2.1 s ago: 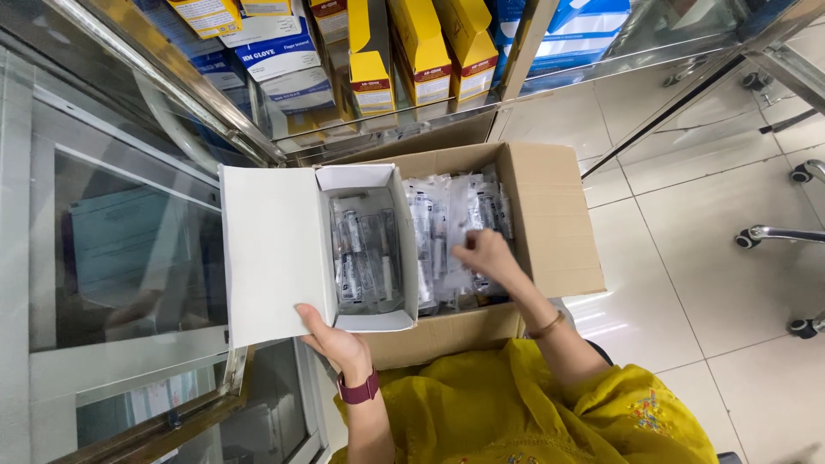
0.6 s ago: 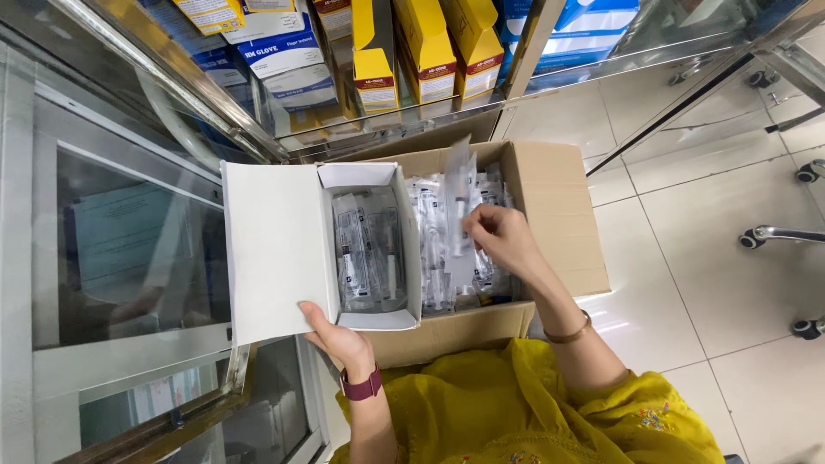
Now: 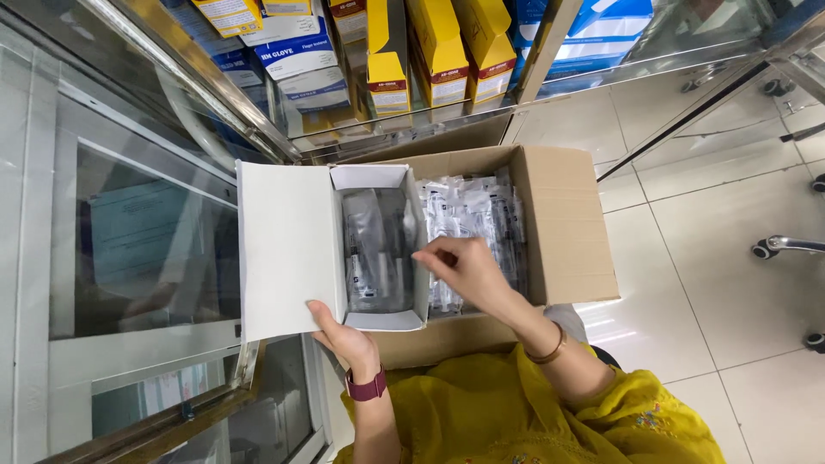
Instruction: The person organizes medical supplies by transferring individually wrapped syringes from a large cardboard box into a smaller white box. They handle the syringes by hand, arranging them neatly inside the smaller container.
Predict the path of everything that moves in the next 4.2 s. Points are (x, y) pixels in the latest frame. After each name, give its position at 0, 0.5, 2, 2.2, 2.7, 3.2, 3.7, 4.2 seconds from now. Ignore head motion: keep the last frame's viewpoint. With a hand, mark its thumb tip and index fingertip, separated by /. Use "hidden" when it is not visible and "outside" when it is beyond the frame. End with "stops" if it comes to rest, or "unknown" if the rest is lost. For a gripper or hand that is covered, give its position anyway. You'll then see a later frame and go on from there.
wrapped syringe: hidden hidden (500, 181) (446, 221) (387, 254) hidden hidden hidden
wrapped syringe: hidden hidden hidden hidden (491, 224) (488, 220) (401, 235) (392, 251)
right hand: (417, 260)/(426, 258) (461, 250)/(478, 254) (509, 195)/(505, 202) (477, 205)/(475, 207) (474, 226)/(487, 226) (479, 239)/(495, 242) (402, 255)/(412, 261) (394, 258)/(397, 237)

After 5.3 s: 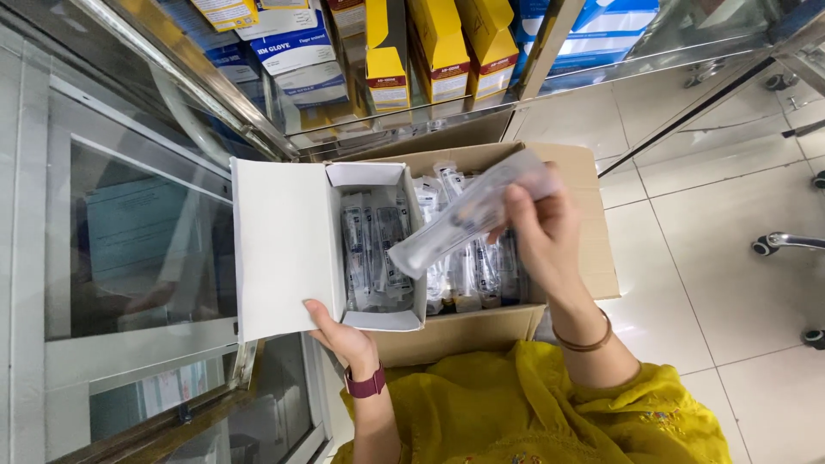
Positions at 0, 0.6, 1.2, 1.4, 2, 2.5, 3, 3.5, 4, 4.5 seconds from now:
wrapped syringe: (470, 213) (372, 252) (372, 252) hidden hidden hidden hidden hidden hidden hidden
wrapped syringe: hidden (461, 213) (486, 187) (419, 223) (362, 233) (362, 233) (362, 233) (362, 233) (362, 233) hidden
wrapped syringe: hidden hidden hidden hidden hidden (481, 228) (416, 234) (390, 254) (390, 254) hidden
wrapped syringe: hidden hidden hidden hidden hidden hidden hidden hidden (490, 230) (356, 248)
right hand: (510, 189)/(508, 190) (470, 228)/(477, 194) (542, 175)/(532, 171) (452, 229)/(451, 227) (467, 238)/(485, 230) (479, 251)/(501, 215) (427, 231)/(438, 198) (471, 248)/(503, 226) (487, 240)/(506, 208) (397, 235)/(405, 191)

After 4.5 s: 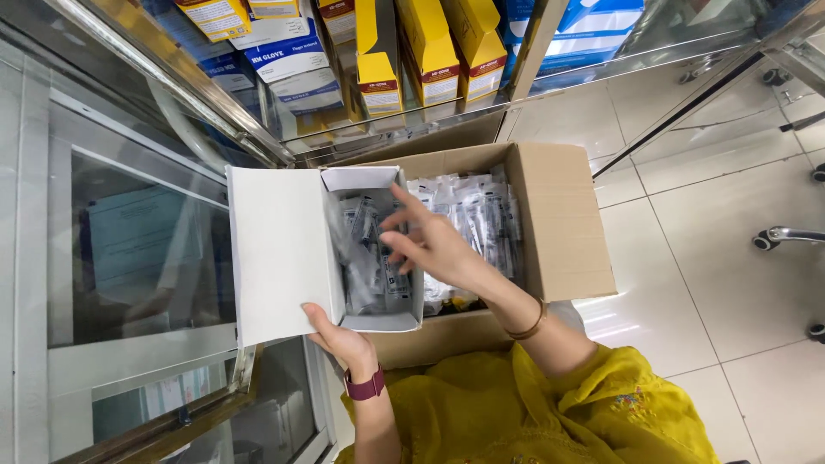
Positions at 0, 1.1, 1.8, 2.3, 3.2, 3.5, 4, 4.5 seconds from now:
pair of wrapped syringes: hidden (483, 209) (400, 206) (401, 202) (365, 249) stops
right hand: (393, 237)/(400, 194) (477, 235)/(497, 196) (406, 219)/(415, 186) (416, 226)/(423, 234) (379, 282)/(374, 236) (385, 283)/(371, 258) (462, 244)/(488, 235) (462, 232)/(479, 231)

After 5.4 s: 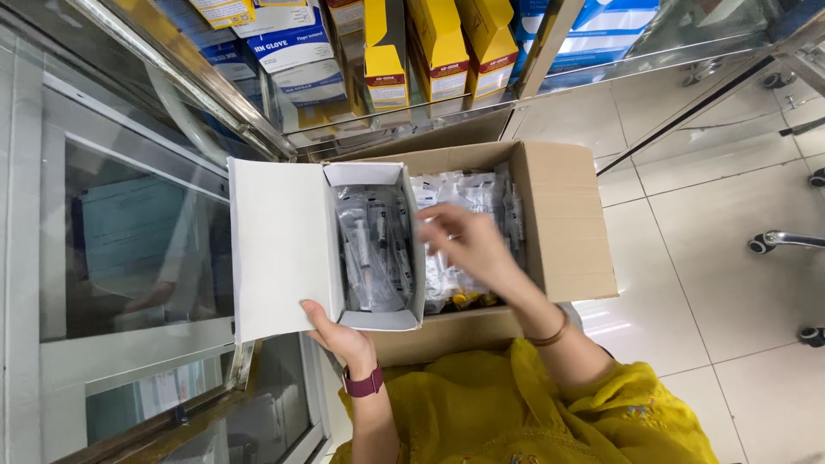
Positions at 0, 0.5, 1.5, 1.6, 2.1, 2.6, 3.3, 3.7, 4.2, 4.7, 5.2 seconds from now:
small white box with open lid: (349, 247) (349, 247) (351, 248) (350, 248) (348, 246) (349, 245) (347, 246) (349, 247) (341, 242) (330, 257) (334, 259)
wrapped syringe: hidden (475, 220) (427, 205) (426, 214) (403, 250) hidden hidden hidden hidden hidden hidden
wrapped syringe: hidden hidden hidden hidden hidden (470, 230) (472, 217) (365, 254) (365, 254) (365, 254) hidden
wrapped syringe: hidden hidden hidden hidden hidden hidden hidden hidden (441, 240) (432, 240) (392, 228)
left hand: (306, 306)/(296, 288) (309, 304)/(293, 291) (308, 305)/(297, 287) (307, 305)/(297, 287) (307, 304)/(297, 287) (307, 303)/(294, 289) (306, 305)/(293, 289) (305, 305)/(295, 289) (293, 310)/(295, 305) (280, 322)/(289, 306) (288, 321)/(289, 303)
right hand: (420, 239)/(414, 217) (455, 248)/(496, 208) (435, 211)/(435, 220) (428, 216)/(428, 225) (442, 211)/(439, 217) (462, 249)/(491, 245) (481, 224)/(487, 226) (412, 266)/(405, 254) (447, 257)/(454, 254) (436, 262)/(450, 265) (410, 259)/(415, 267)

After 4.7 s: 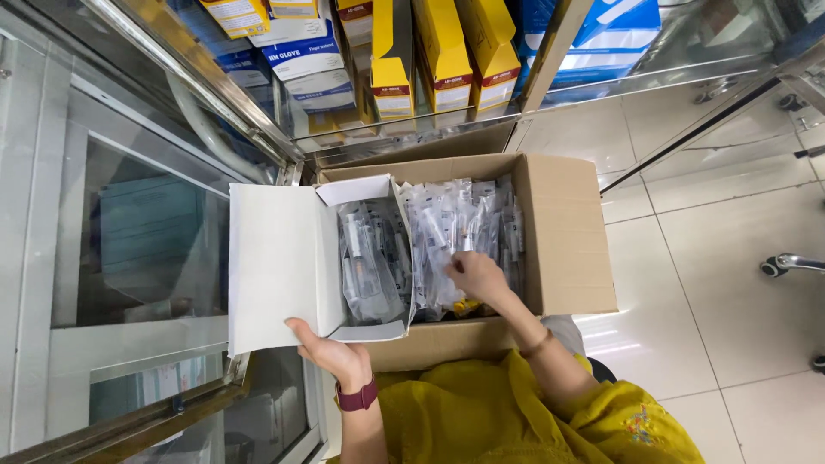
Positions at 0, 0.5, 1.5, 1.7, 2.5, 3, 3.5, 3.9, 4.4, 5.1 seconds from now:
wrapped syringe: (440, 249) (400, 236) (380, 264) (380, 264) hidden hidden hidden hidden hidden hidden
wrapped syringe: hidden hidden (447, 247) (444, 246) (391, 262) (391, 262) (391, 262) (391, 262) (391, 262) hidden
wrapped syringe: hidden hidden hidden hidden hidden hidden hidden (467, 235) (455, 237) (371, 273)
right hand: (443, 271)/(456, 274) (417, 267)/(422, 275) (447, 271)/(464, 269) (438, 267)/(459, 265) (429, 247)/(425, 226) (459, 260)/(486, 251) (459, 263)/(479, 261) (461, 259)/(479, 254) (456, 253)/(467, 251) (445, 241)/(459, 246)

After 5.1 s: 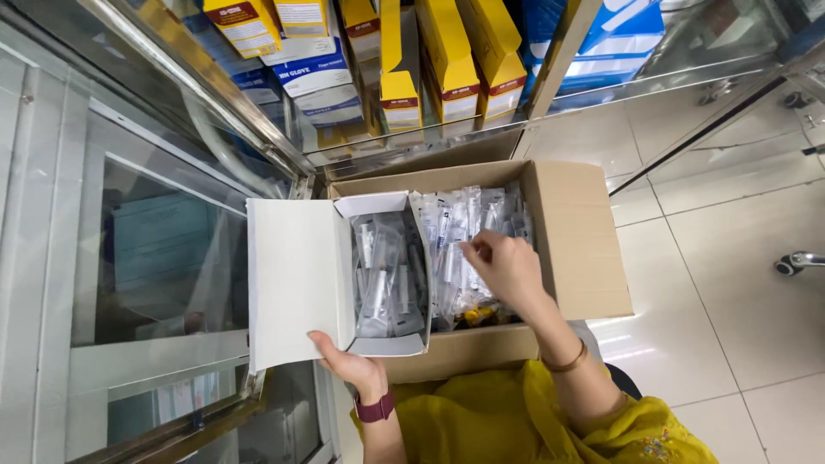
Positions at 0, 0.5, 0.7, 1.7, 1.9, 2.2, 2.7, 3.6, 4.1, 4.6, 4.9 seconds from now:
wrapped syringe: hidden (454, 251) (459, 249) (386, 283) (386, 283) (386, 283) (386, 283) hidden hidden hidden hidden
wrapped syringe: hidden hidden hidden hidden hidden (458, 248) (483, 205) (391, 280) (391, 280) (391, 280) hidden
pair of wrapped syringes: hidden hidden hidden hidden hidden hidden hidden hidden (464, 245) (472, 233) (434, 276)
right hand: (456, 250)/(470, 255) (448, 272)/(470, 270) (456, 263)/(464, 268) (441, 241)/(445, 238) (454, 246)/(468, 250) (448, 272)/(465, 264) (469, 233)/(482, 238) (443, 273)/(464, 270) (448, 262)/(458, 266) (477, 248)/(478, 247) (446, 273)/(450, 277)

